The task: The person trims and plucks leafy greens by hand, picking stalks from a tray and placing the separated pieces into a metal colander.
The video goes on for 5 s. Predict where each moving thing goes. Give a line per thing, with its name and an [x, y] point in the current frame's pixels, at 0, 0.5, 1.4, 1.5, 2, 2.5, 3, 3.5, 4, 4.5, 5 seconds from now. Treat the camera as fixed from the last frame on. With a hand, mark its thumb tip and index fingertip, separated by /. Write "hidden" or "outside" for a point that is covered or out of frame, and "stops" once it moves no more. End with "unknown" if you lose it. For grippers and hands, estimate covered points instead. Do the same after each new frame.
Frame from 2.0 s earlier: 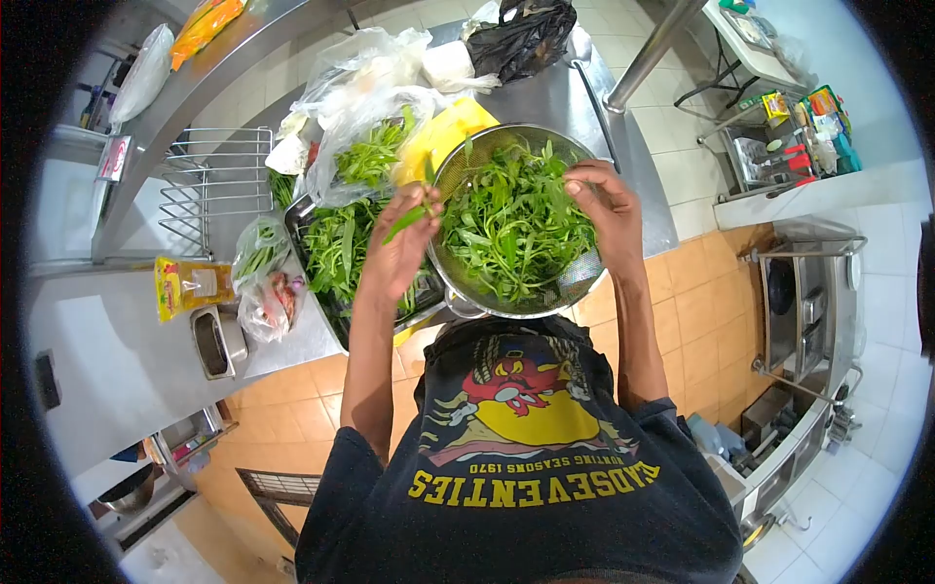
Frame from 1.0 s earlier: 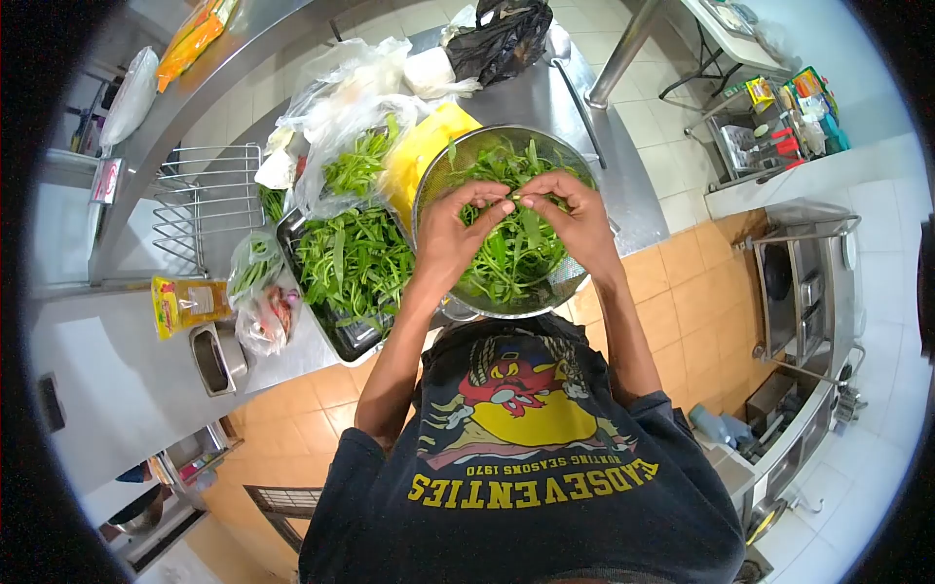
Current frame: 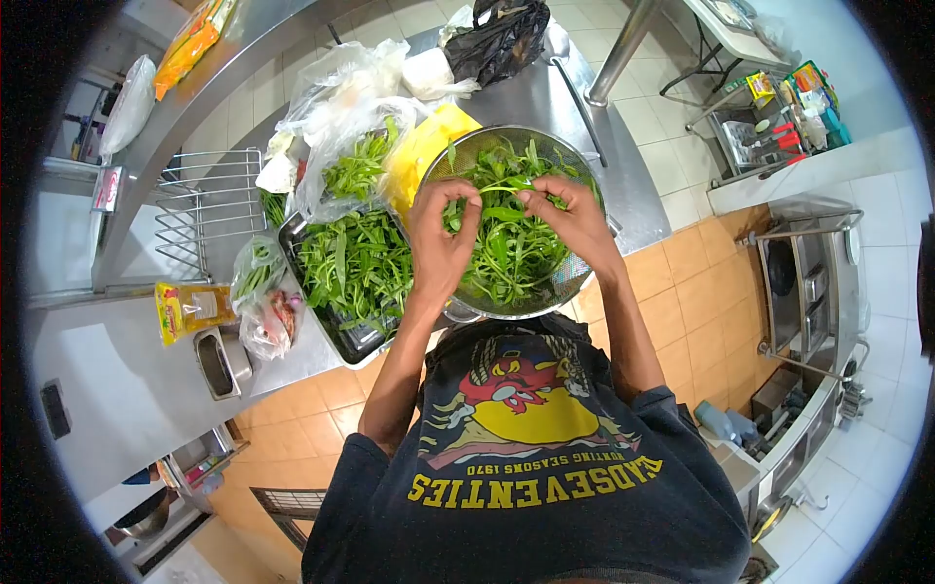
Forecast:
thin leafy green stalk: [504, 188] [506, 190] [508, 204] [509, 204] [524, 200] [546, 193] [534, 189] [527, 199] [512, 194] [508, 192] [513, 198]
small green leaf sprig: [503, 215] [508, 217] [504, 225] [504, 225] [500, 221] [371, 222] hidden hidden hidden hidden hidden
left hand: [480, 200]/[474, 186] [492, 204]/[490, 192] [502, 215]/[495, 201] [500, 215]/[495, 203] [488, 214]/[490, 199] [370, 240]/[362, 227] [352, 234]/[347, 226] [521, 213]/[514, 201] [503, 201]/[508, 198] [501, 202]/[505, 207] [507, 211]/[510, 212]
right hand: [523, 197]/[524, 203] [535, 186]/[531, 189] [523, 209]/[524, 199] [520, 212]/[521, 200] [518, 208]/[521, 201] [549, 192]/[546, 183] [542, 188]/[539, 182] [537, 196]/[532, 191] [524, 203]/[522, 193] [536, 193]/[526, 189] [523, 208]/[518, 204]

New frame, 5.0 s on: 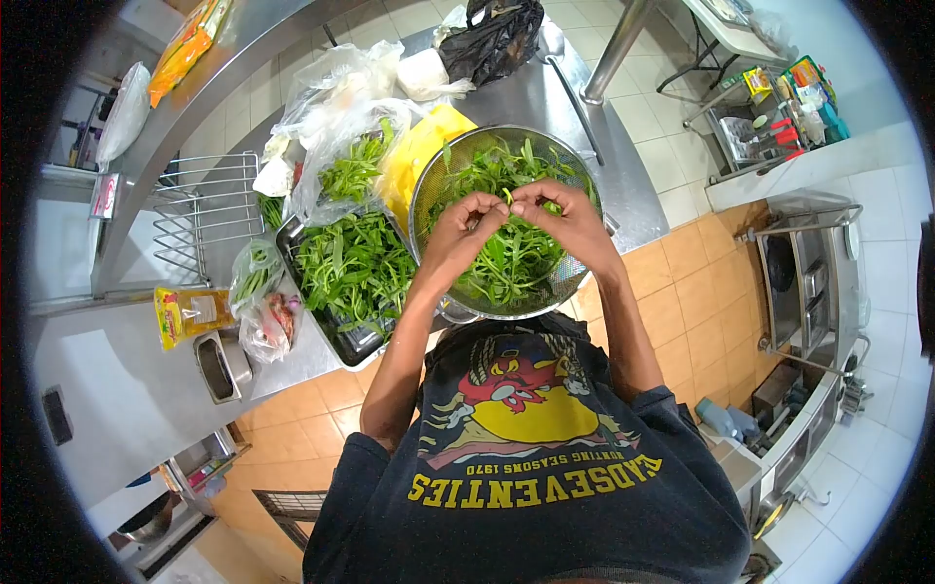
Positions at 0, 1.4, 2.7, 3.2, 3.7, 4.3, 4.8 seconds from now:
left hand: [502, 211]/[505, 212] [487, 202]/[490, 196] [502, 204]/[503, 186] [498, 205]/[492, 193] [346, 254]/[342, 245] [345, 279]/[331, 254] [350, 289]/[328, 252]

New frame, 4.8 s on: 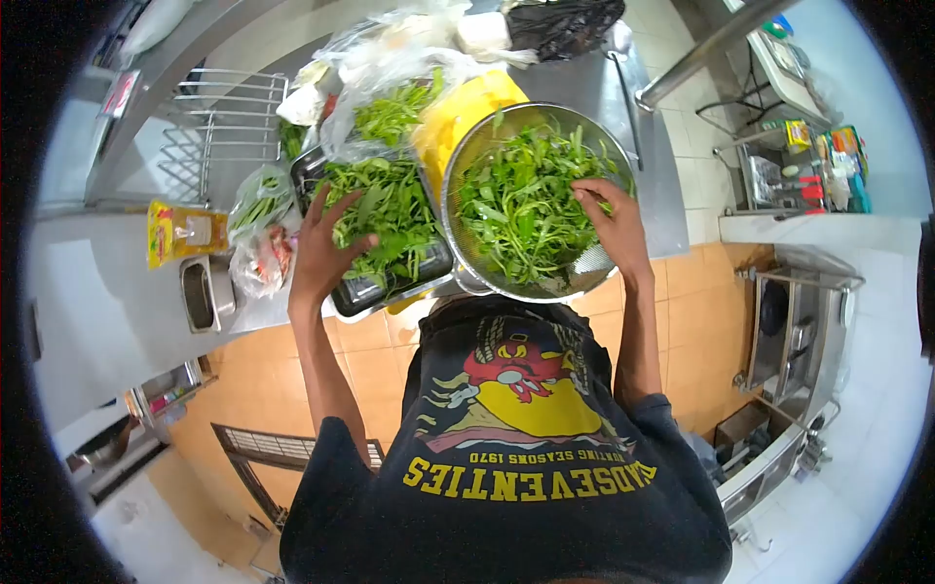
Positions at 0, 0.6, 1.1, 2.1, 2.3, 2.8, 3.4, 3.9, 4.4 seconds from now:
long curved leafy green stalk: hidden [559, 193] [575, 167] [575, 164] [571, 174] [579, 178] [607, 181] [583, 193] [605, 176]
left hand: [367, 236]/[352, 191] [527, 216]/[523, 201] [551, 185]/[545, 162] [547, 178]/[539, 164] [544, 175]/[537, 168] [550, 186]/[546, 182] [546, 174]/[543, 165] [560, 184]/[558, 181] [513, 151]/[515, 165]
right hand: [578, 194]/[575, 186] [563, 204]/[566, 196] [594, 188]/[594, 171] [596, 183]/[598, 170] [578, 190]/[579, 175] [566, 186]/[566, 178] [585, 192]/[579, 185] [563, 204]/[564, 197] [586, 182]/[578, 178]

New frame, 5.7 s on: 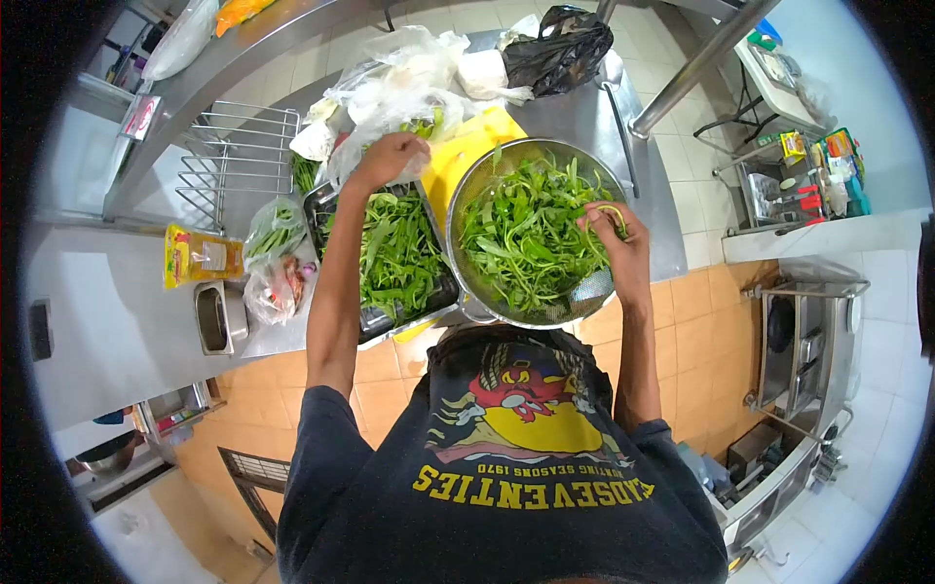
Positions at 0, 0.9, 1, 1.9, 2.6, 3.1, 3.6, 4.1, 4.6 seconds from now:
long curved leafy green stalk: [606, 207] [594, 205] [593, 203] [562, 184] [557, 191] [559, 196] [574, 204] stops
left hand: [419, 145]/[422, 152] [421, 147]/[420, 140] [430, 152]/[430, 144] [534, 207]/[529, 192] [554, 215]/[551, 206] [561, 223]/[559, 221] [405, 128]/[406, 118] [461, 153]/[461, 138] [560, 205]/[559, 192]
right hand: [592, 211]/[586, 207] [581, 211]/[574, 206] [584, 210]/[577, 205] [591, 206]/[590, 188] [579, 220]/[575, 215] [582, 219]/[573, 215] [590, 217]/[582, 213] [596, 210]/[586, 209] [595, 205]/[583, 203]

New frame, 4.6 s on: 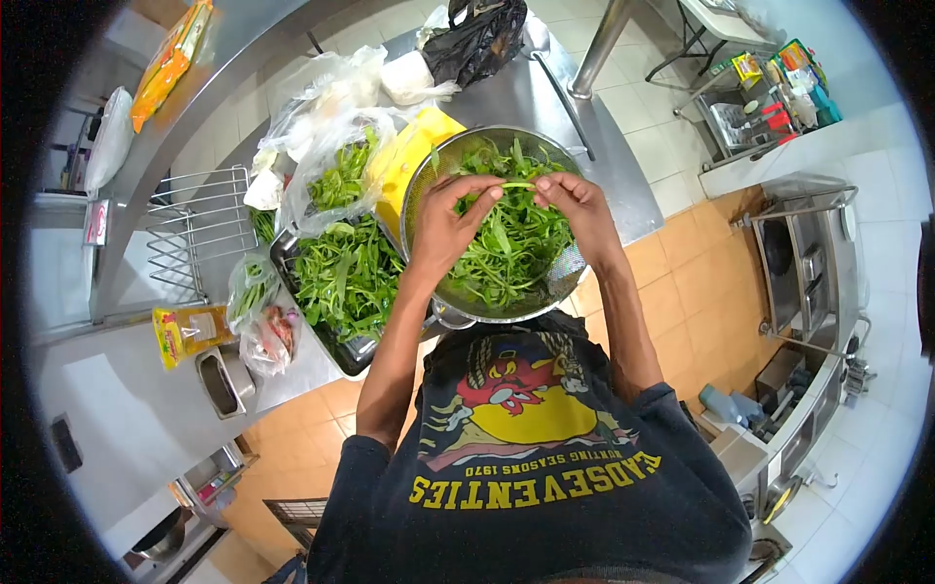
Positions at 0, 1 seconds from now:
right hand: [539, 184]/[528, 185] [512, 202]/[512, 193]

